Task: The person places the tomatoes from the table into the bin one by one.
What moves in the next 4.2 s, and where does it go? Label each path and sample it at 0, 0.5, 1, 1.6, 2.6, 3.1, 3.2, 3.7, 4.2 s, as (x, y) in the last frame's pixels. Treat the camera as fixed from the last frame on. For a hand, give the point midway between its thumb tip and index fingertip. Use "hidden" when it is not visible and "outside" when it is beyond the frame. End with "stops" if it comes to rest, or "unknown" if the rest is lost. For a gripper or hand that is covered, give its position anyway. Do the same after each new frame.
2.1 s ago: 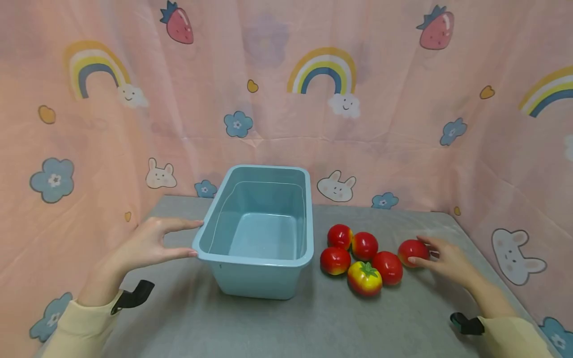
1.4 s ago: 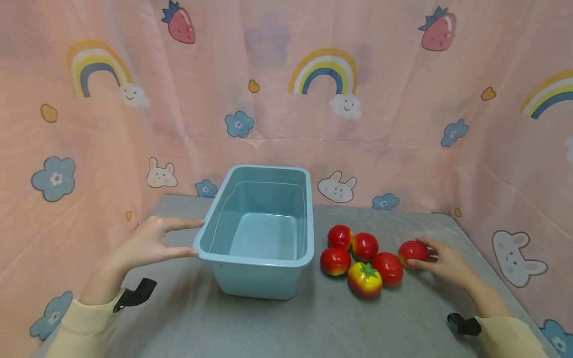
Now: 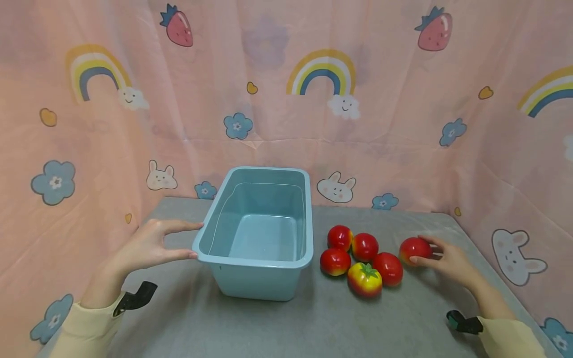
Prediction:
red and yellow tomato: (415, 252) (414, 246) (408, 243) (401, 238) (380, 227) (371, 220) (370, 218) (364, 210) (357, 199)
right hand: (420, 247) (421, 242) (415, 238) (406, 234) (386, 224) (378, 217) (376, 215) (371, 207) (365, 197)

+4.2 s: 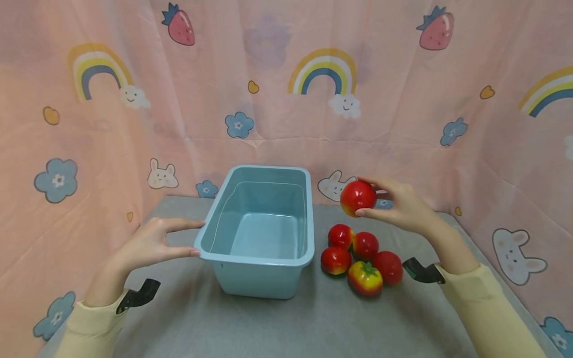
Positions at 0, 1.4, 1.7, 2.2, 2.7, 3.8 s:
red and yellow tomato: (358, 198) (317, 185) (309, 188) (297, 190) (287, 193) (291, 228)
right hand: (366, 196) (324, 183) (317, 184) (306, 187) (296, 189) (314, 193)

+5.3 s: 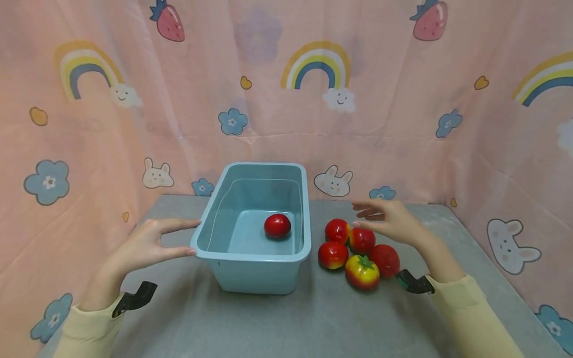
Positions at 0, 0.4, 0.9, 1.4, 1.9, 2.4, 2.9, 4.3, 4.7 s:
red and yellow tomato: (385, 261) (385, 261) (385, 261) (385, 261) (383, 262) (384, 260) (387, 251) (364, 219) (355, 209)
right hand: (360, 216) (371, 227) (380, 237) (385, 247) (386, 252) (387, 250) (391, 243) (368, 213) (359, 203)

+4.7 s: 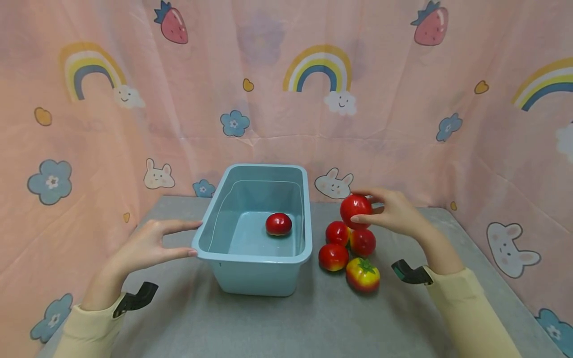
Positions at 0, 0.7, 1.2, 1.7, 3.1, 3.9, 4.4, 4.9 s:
red and yellow tomato: (356, 211) (338, 197) (323, 191) (305, 186) (273, 241) stops
right hand: (360, 205) (342, 194) (327, 188) (310, 181) (273, 181) (308, 192) (322, 200) (334, 208)

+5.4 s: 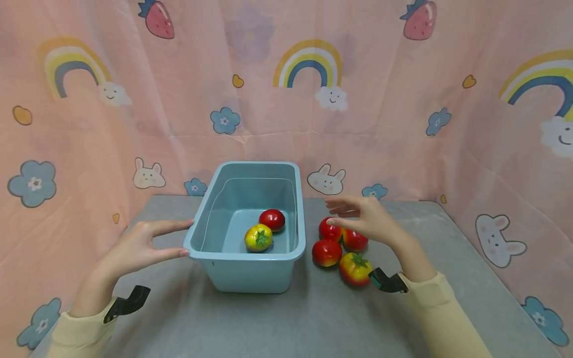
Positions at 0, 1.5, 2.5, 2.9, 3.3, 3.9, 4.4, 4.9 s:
right hand: (335, 213) (355, 234) (365, 249) (366, 258) (363, 263) (360, 266) (361, 265) (365, 259)

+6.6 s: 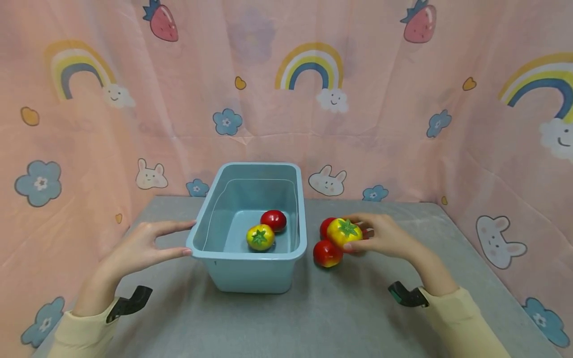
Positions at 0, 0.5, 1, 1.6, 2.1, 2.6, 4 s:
yellow-topped tomato with green stem: (345, 235) (338, 224) (331, 215) (316, 204) (301, 197) (287, 189) (253, 182)
right hand: (351, 233) (342, 222) (336, 213) (321, 203) (308, 196) (294, 188) (262, 179)

